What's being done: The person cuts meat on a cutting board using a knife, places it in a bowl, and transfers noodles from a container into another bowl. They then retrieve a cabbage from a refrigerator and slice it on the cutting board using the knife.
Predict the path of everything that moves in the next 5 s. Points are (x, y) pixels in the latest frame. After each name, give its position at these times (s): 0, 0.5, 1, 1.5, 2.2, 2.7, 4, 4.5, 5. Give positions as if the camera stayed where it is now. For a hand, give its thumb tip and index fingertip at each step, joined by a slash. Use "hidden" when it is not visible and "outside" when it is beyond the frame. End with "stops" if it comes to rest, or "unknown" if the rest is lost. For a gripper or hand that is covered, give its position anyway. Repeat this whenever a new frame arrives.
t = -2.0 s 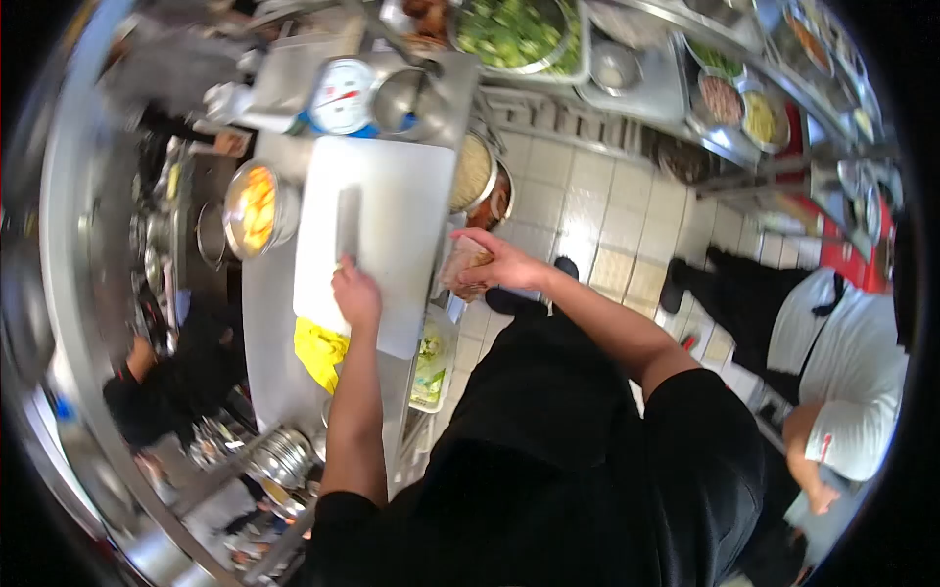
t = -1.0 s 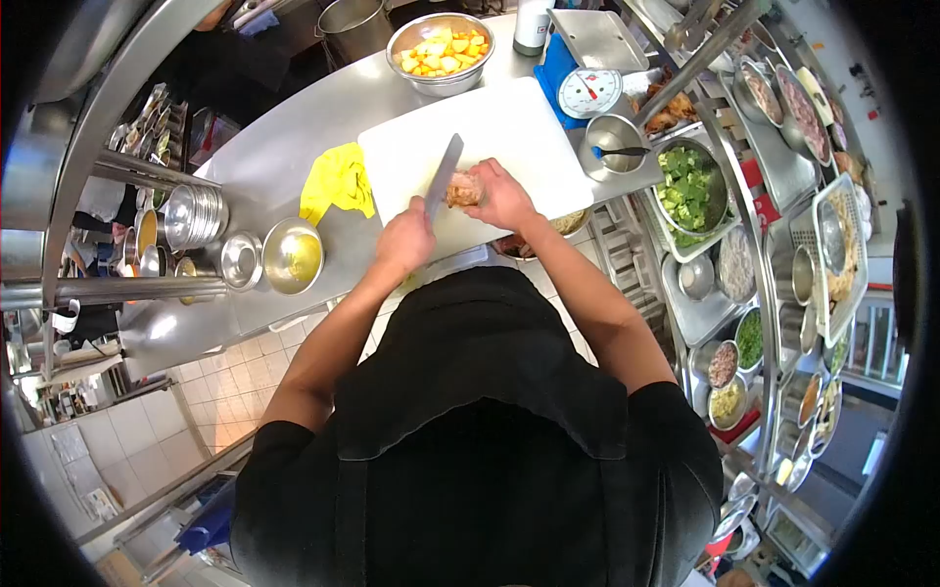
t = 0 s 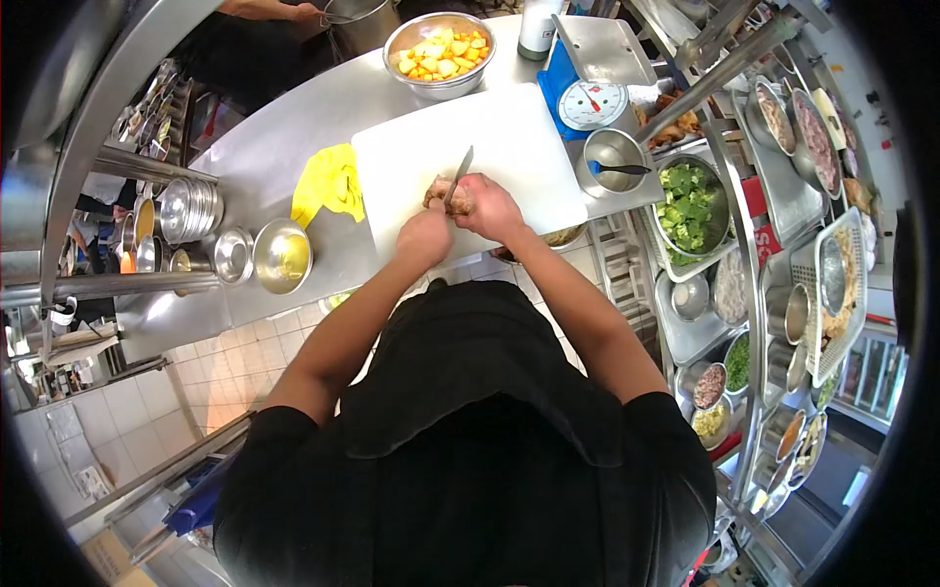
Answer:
cleaver with brown handle: (457, 179) (441, 173) (445, 170) (440, 179) (467, 179) (455, 185) (400, 171) stops
block of cooked pork: (449, 197) (448, 199) (444, 200) (443, 199) (445, 195) (454, 198) (628, 327) (661, 259) (652, 225)
blue basting brush with black handle: (618, 169) (618, 169) (618, 169) (618, 169) (618, 169) (618, 169) hidden (642, 167) (660, 195)
left hand: (438, 224)/(433, 218) (419, 220)/(415, 217) (420, 217)/(417, 208) (416, 221)/(414, 215) (446, 227)/(442, 218) (435, 222)/(427, 219) (628, 169)/(629, 163) (650, 165)/(650, 160) (672, 198)/(673, 192)
right hand: (460, 218)/(465, 186) (451, 216)/(456, 182) (444, 215)/(447, 187) (445, 218)/(448, 185) (466, 224)/(469, 196) (464, 229)/(469, 191) (658, 320)/(630, 306) (684, 253)/(663, 240) (677, 216)/(654, 205)

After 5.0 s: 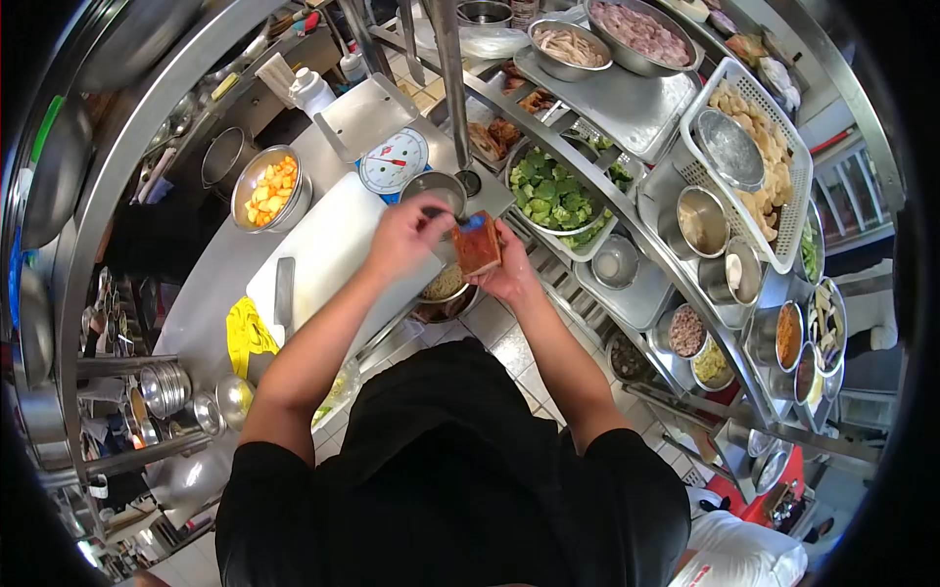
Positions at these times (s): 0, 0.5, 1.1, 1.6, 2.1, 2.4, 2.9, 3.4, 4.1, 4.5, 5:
block of cooked pork: (476, 245) (477, 254) (343, 319) (206, 344) (146, 328) (212, 321) (322, 261) (339, 265) (303, 190) (304, 183) (299, 183)
blue basting brush with black handle: (454, 219) (416, 207) (417, 217) (417, 217) (417, 217) (417, 217) (417, 217) (417, 217) hidden hidden hidden
small steel bowl: hidden hidden (152, 393) (146, 395) (166, 350) (208, 317) (322, 253) (340, 260) (305, 186) stops
steel colander of potato and carrot chunks: (269, 189) (269, 189) (269, 189) (269, 189) (269, 189) (269, 189) (269, 189) (269, 189) (249, 241) (230, 247) (214, 436)
left hand: (448, 221)/(447, 215) (403, 224)/(397, 205) (161, 405)/(159, 404) (151, 401)/(152, 401) (184, 379)/(180, 372) (233, 348)/(229, 341) (253, 267)/(249, 268) (235, 213)/(232, 220) (212, 240)/(214, 243) (208, 277)/(209, 278) (224, 474)/(222, 475)
right hand: (499, 220)/(466, 226) (505, 228)/(477, 230) (365, 271)/(346, 291) (203, 302)/(206, 325) (151, 339)/(141, 311) (210, 290)/(203, 243) (356, 256)/(357, 241) (380, 263)/(377, 246) (326, 192)/(325, 183) (321, 183)/(327, 178) (257, 275)/(254, 264)

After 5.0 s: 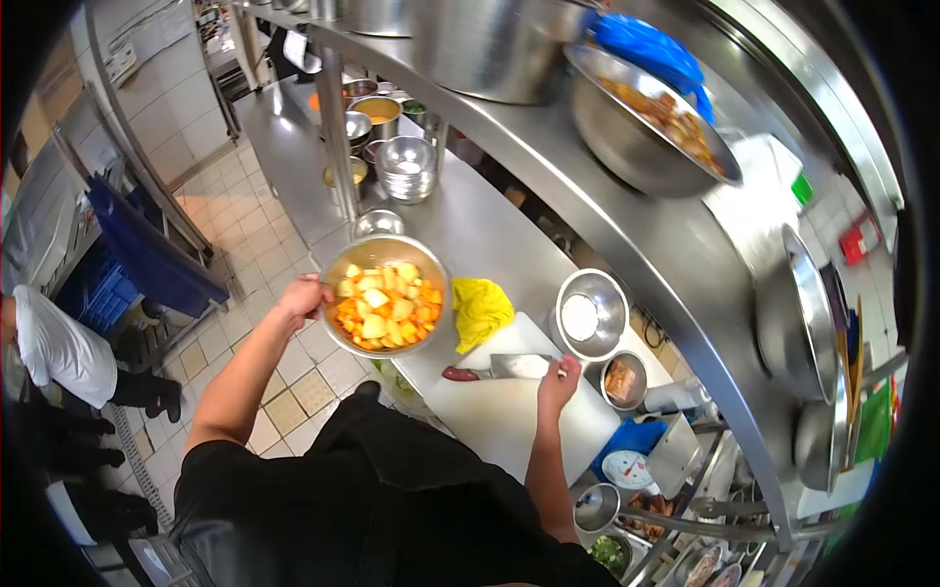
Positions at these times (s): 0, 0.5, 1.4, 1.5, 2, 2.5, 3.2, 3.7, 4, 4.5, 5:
steel colander of potato and carrot chunks: (385, 298) (269, 214) (240, 168) (242, 162) (278, 136) (293, 144) (300, 136) stops
small steel bowl: (405, 160) (405, 160) (310, 227) (280, 211) (284, 172) (287, 164) hidden hidden hidden hidden hidden
small steel bowl: hidden hidden (411, 166) (411, 166) (411, 166) (411, 166) (411, 166) (411, 166) (411, 166) (413, 161) (516, 256)
left hand: (330, 292)/(327, 283) (240, 237)/(240, 236) (217, 186)/(217, 185) (219, 183)/(219, 181) (258, 153)/(258, 151) (270, 152)/(271, 157) (261, 154)/(270, 165) (321, 290)/(320, 296) (395, 196)/(401, 187) (399, 176)/(402, 169) (461, 233)/(458, 230)
right hand: (555, 362)/(565, 357) (421, 177)/(441, 184) (336, 226)/(352, 225) (302, 213)/(307, 214) (294, 173)/(295, 173) (302, 165)/(305, 163) (349, 273)/(357, 280) (477, 404)/(496, 394) outside/(679, 544) outside unknown

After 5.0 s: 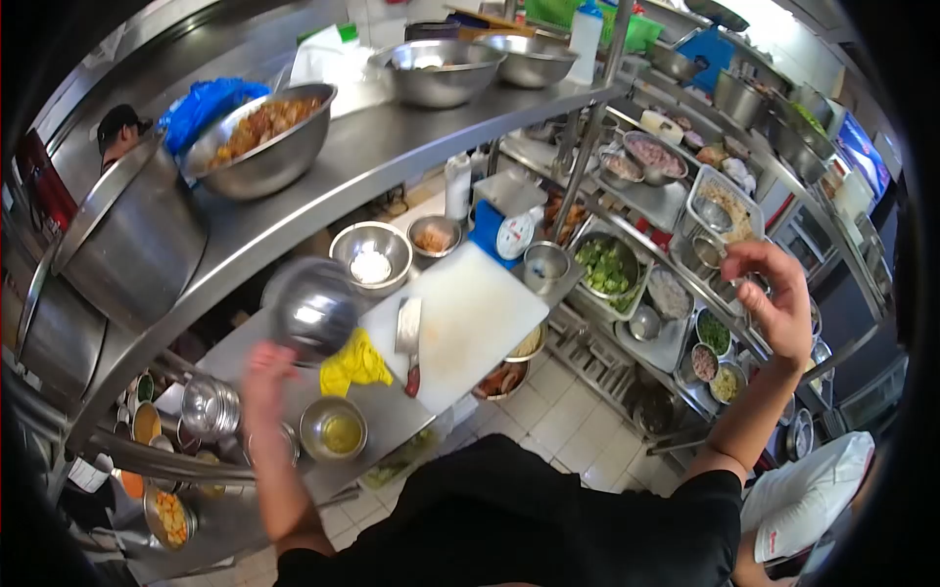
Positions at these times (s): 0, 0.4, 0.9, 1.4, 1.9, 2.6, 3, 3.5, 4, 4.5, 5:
small steel bowl: (311, 308) (504, 394) (450, 343) (440, 361) stops
clear plastic noodle container: hidden hidden hidden hidden hidden (615, 357) (569, 323) (519, 324) (489, 308) (432, 382) (458, 351)
translucent plastic container lid: hidden hidden hidden hidden hidden (611, 311) (553, 281) (516, 302) (490, 298) (415, 386) (454, 342)
left hand: (284, 353)/(280, 356) (484, 389)/(483, 392) (450, 382)/(449, 358) (418, 442)/(414, 434) (412, 441)/(411, 434) (453, 473)/(455, 469) (431, 533)/(430, 531) (431, 547)/(429, 545) (393, 548)/(391, 546) outside outside
right hand: (737, 290)/(734, 249) outside unknown

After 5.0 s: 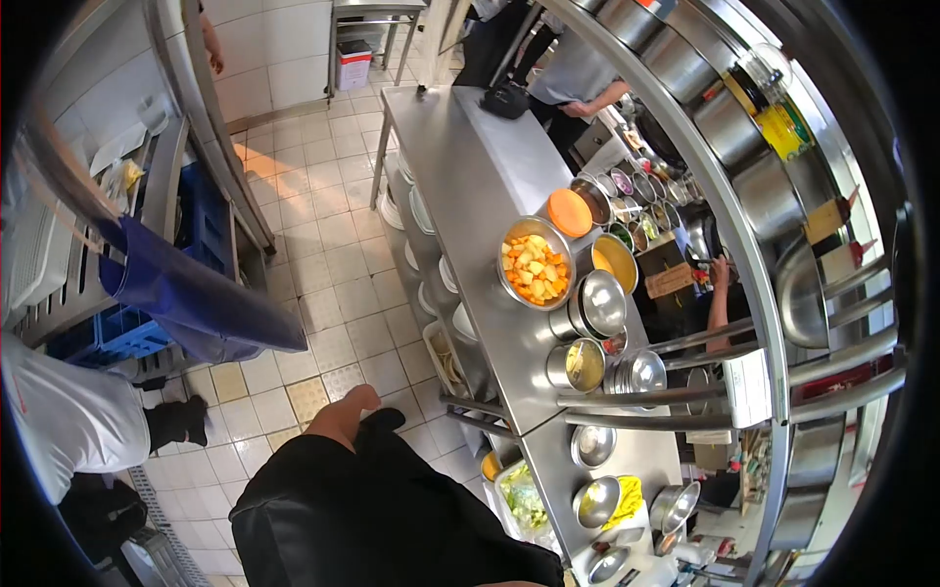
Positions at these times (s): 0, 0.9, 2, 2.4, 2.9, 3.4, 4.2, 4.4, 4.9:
pair of white noodle bundles: hidden hidden hidden outside (637, 578) outside (635, 571) (614, 561) (608, 564)
left hand: (376, 404)/(369, 406) outside outside outside outside (696, 579)/(703, 580) (697, 576)/(706, 576) (695, 575)/(704, 575) (690, 580)/(697, 584)
right hand: (569, 550)/(571, 549) outside outside outside outside/(643, 576) outside outside/(645, 582) (619, 568)/(635, 563) outside

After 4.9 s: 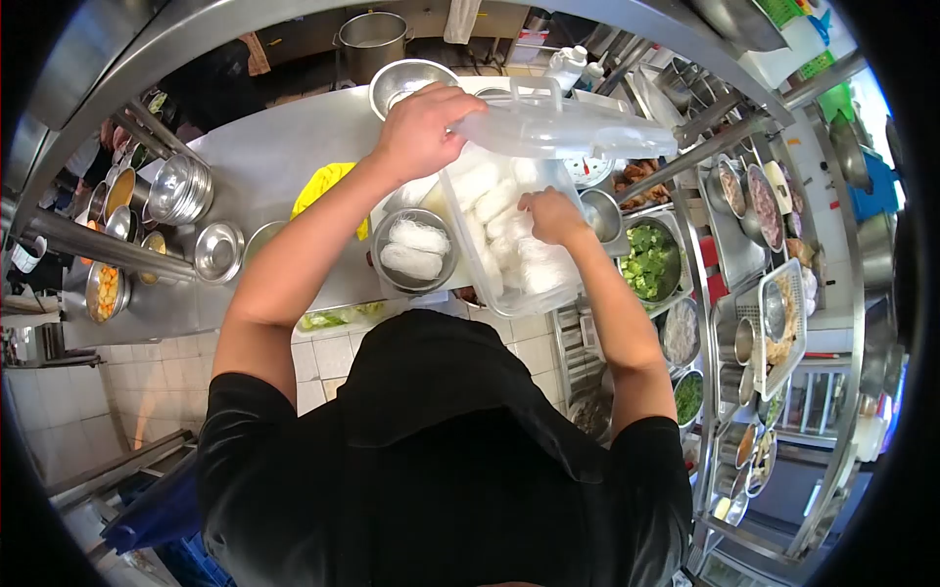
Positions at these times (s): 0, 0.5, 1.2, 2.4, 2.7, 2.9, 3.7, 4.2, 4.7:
clear plastic noodle container: (514, 227) (514, 227) (514, 227) (524, 237) (526, 240) (527, 238) (505, 218) (507, 199) (513, 218)
translucent plastic container lid: (562, 128) (554, 119) (523, 210) (544, 234) (546, 240) (546, 239) (526, 214) (533, 188) (540, 214)
single white noodle bundle: (515, 222) (467, 222) hidden (418, 248) stops
left hand: (453, 129)/(480, 111) (439, 126)/(466, 105) (470, 238)/(489, 232) (515, 149)/(503, 148) (508, 151)/(488, 138) (514, 154)/(492, 143) (512, 153)/(484, 136) (496, 136)/(469, 116) (482, 183)/(466, 154)
right hand: (545, 221)/(526, 203) (506, 234)/(487, 206) (603, 309)/(598, 309) (585, 297)/(580, 324) (590, 295)/(579, 321) (588, 290)/(579, 313) (464, 570)/(462, 586) outside outside

